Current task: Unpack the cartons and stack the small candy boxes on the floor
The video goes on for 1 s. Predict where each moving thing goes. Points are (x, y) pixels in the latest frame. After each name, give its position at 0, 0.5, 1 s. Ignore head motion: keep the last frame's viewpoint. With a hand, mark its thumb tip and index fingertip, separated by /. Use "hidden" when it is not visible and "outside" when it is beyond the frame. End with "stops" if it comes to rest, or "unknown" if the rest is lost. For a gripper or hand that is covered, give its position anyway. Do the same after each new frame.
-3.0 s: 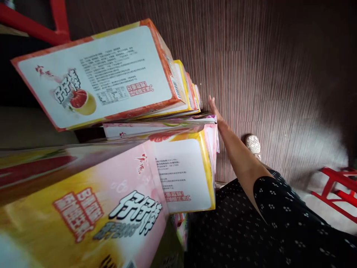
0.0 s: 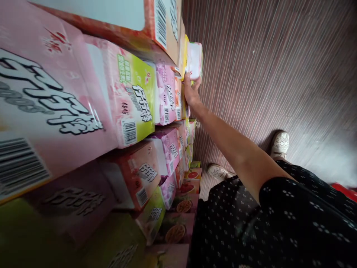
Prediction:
right hand: (185, 73)/(197, 77) (203, 123)/(207, 121) (246, 191)/(240, 192)

